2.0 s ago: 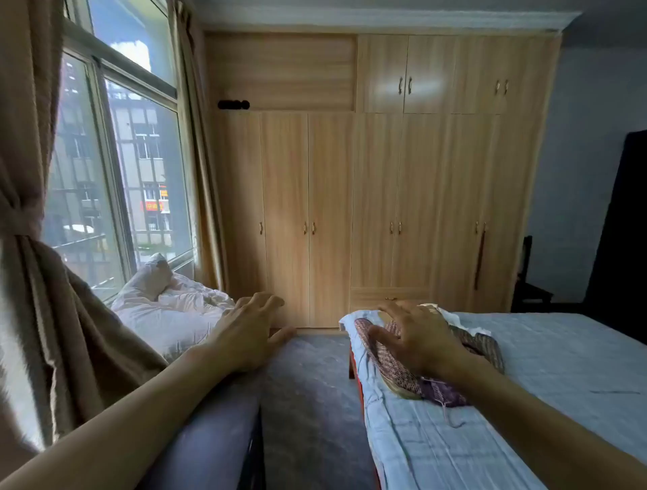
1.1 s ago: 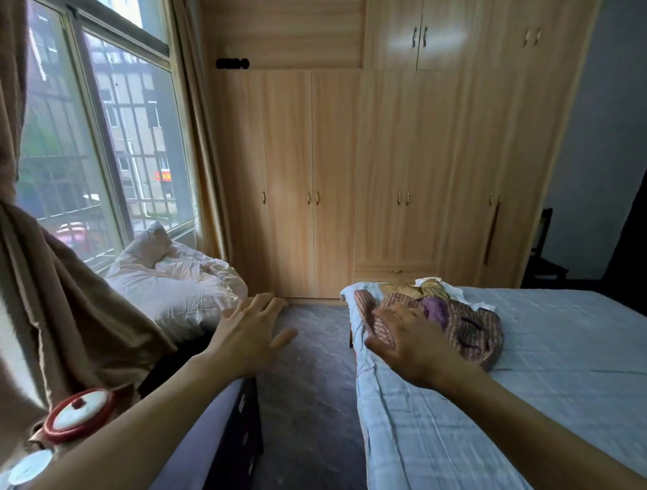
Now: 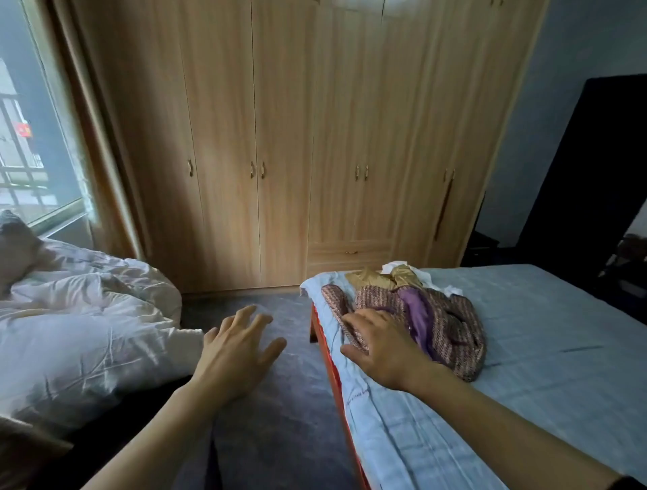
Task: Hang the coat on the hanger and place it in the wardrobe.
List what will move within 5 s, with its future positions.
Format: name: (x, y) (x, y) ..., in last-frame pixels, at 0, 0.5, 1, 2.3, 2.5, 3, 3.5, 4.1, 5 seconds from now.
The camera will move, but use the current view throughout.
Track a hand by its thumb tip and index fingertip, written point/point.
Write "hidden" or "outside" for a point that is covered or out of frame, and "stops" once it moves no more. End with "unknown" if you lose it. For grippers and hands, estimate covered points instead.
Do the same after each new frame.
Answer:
purple tweed coat on a pink hanger: (420, 325) (420, 325) (420, 325) (420, 325) (420, 325) (420, 325) (420, 325) (420, 325) (415, 342)
left hand: (286, 338)/(273, 315) (319, 265)/(308, 254) (307, 238)/(303, 230) (396, 225)/(400, 232) (406, 226)/(413, 232) (414, 252)/(426, 256) (418, 283)/(429, 288) (431, 331)/(438, 336) (457, 371)/(462, 378)
right hand: (341, 344)/(344, 314) (352, 268)/(353, 252) (337, 241)/(342, 232) (407, 228)/(422, 231) (413, 230)/(430, 234) (417, 255)/(435, 260) (415, 299)/(431, 308) (402, 346)/(412, 360) (408, 357)/(422, 381)

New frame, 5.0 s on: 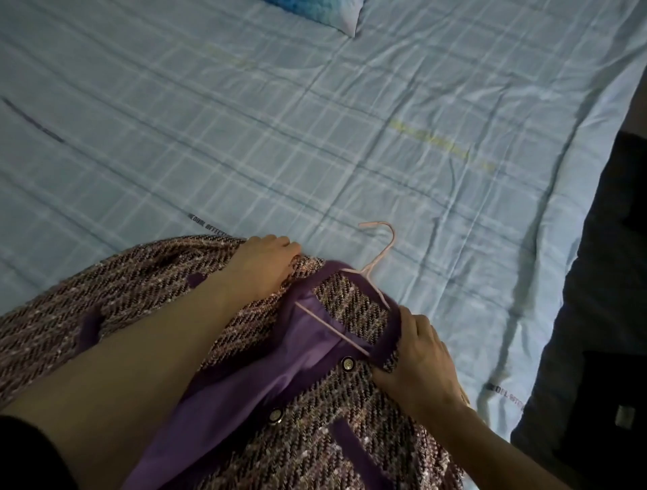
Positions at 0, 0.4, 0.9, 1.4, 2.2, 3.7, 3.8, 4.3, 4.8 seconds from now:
purple tweed coat on a pink hanger: (253, 389) (259, 380) (241, 391) (182, 477) hidden hidden hidden hidden hidden
left hand: (292, 264)/(299, 251) (298, 263)/(305, 253) (227, 246)/(242, 227) unknown
right hand: (360, 367)/(397, 303) (366, 371)/(395, 309) (378, 332)/(376, 327) (379, 342)/(344, 332) unknown

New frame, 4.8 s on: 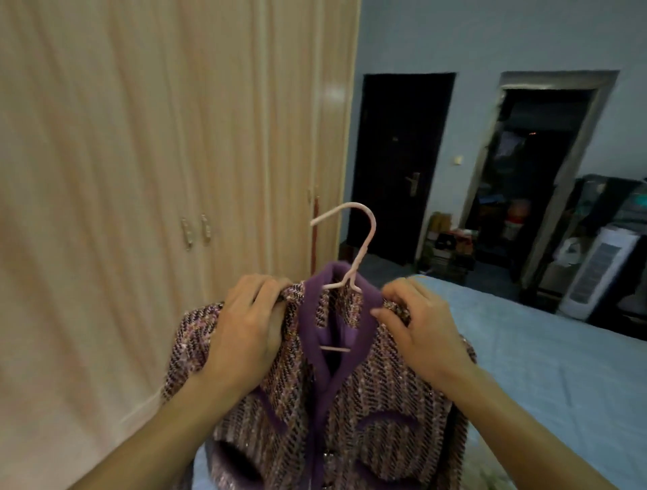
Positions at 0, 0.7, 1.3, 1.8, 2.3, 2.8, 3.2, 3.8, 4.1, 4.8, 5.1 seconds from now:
purple tweed coat on a pink hanger: (323, 409) (30, 489) outside outside outside outside outside outside outside outside outside
wooden wardrobe door: (86, 253) (86, 253) (86, 253) (86, 253) (86, 253) outside outside outside outside (61, 212) (79, 209)
left hand: (280, 299)/(286, 284) outside outside outside outside outside outside outside outside outside outside
right hand: (373, 308)/(381, 302) (99, 322)/(100, 309) outside outside outside outside outside outside outside (55, 383)/(60, 326) (48, 376)/(70, 323)

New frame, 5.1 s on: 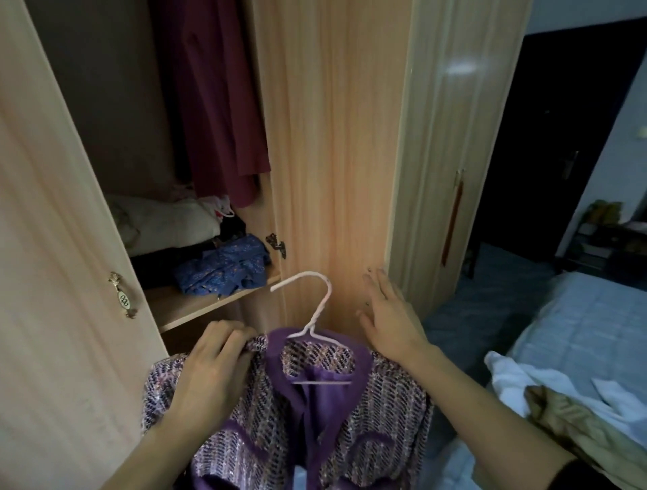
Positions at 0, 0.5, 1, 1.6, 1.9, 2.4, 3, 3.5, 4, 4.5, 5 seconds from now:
purple tweed coat on a pink hanger: (303, 429) (286, 428) (244, 406) (185, 362) (196, 331) (222, 316) (197, 390) outside outside outside outside
wooden wardrobe door: (56, 283) (56, 283) (56, 283) (56, 283) outside outside outside outside hidden hidden hidden
left hand: (250, 348)/(252, 335) (218, 330)/(217, 320) (176, 338)/(176, 322) (113, 280)/(109, 268) (116, 250)/(115, 228) (120, 239)/(120, 233) (81, 317)/(96, 292) outside outside outside outside
right hand: (359, 309)/(368, 270) (332, 338)/(331, 327) (293, 322)/(289, 307) (237, 297)/(235, 290) (242, 278)/(236, 272) (254, 270)/(250, 266) (234, 305)/(229, 295) (191, 368)/(178, 355) (71, 439)/(52, 425) (47, 432)/(21, 425) (71, 425)/(51, 416)

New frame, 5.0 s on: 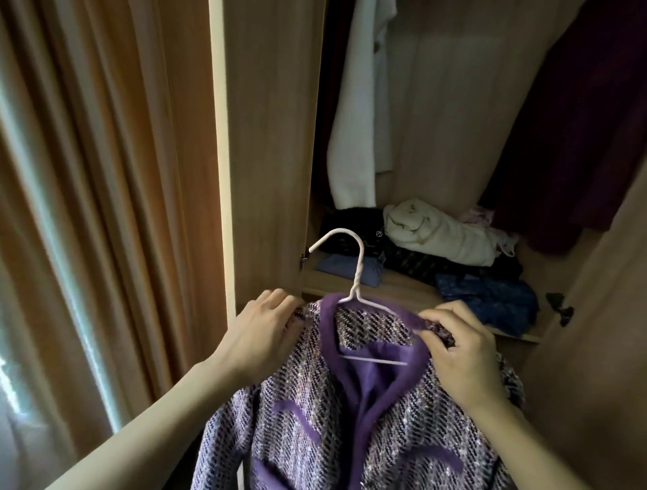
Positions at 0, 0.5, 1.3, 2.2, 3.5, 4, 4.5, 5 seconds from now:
purple tweed coat on a pink hanger: (359, 414) (428, 367) (519, 213) (512, 108) (585, 37) (593, 52) (577, 60) (574, 75)
left hand: (302, 317)/(304, 304) (375, 282)/(384, 270) (465, 152)/(470, 142) (486, 60)/(494, 48) outside outside outside (582, 23)/outside
right hand: (421, 331)/(421, 319) (494, 302)/(502, 286) (572, 168)/(585, 156) (578, 54)/(584, 45) outside outside outside (610, 27)/outside

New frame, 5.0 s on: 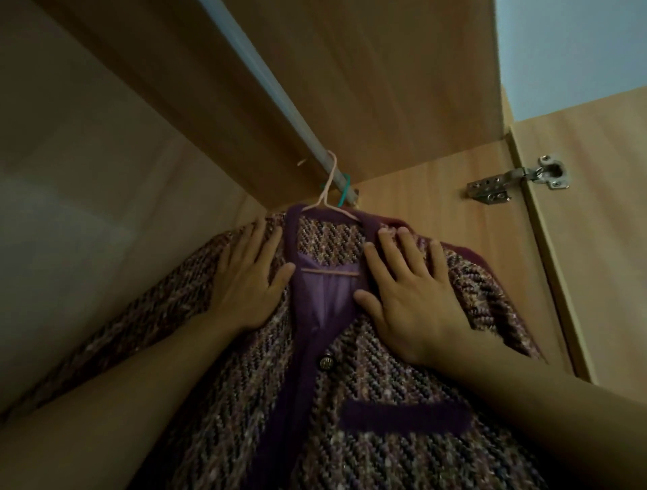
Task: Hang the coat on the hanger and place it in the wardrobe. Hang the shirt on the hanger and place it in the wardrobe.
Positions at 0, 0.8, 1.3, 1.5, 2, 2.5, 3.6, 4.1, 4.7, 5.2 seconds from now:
purple tweed coat on a pink hanger: (323, 374) outside outside outside outside outside outside hidden hidden hidden
left hand: (287, 263)/(275, 228) (255, 406)/(251, 354) outside/(233, 472) outside outside unknown
right hand: (359, 286)/(370, 240) (312, 458)/(346, 362) outside outside unknown

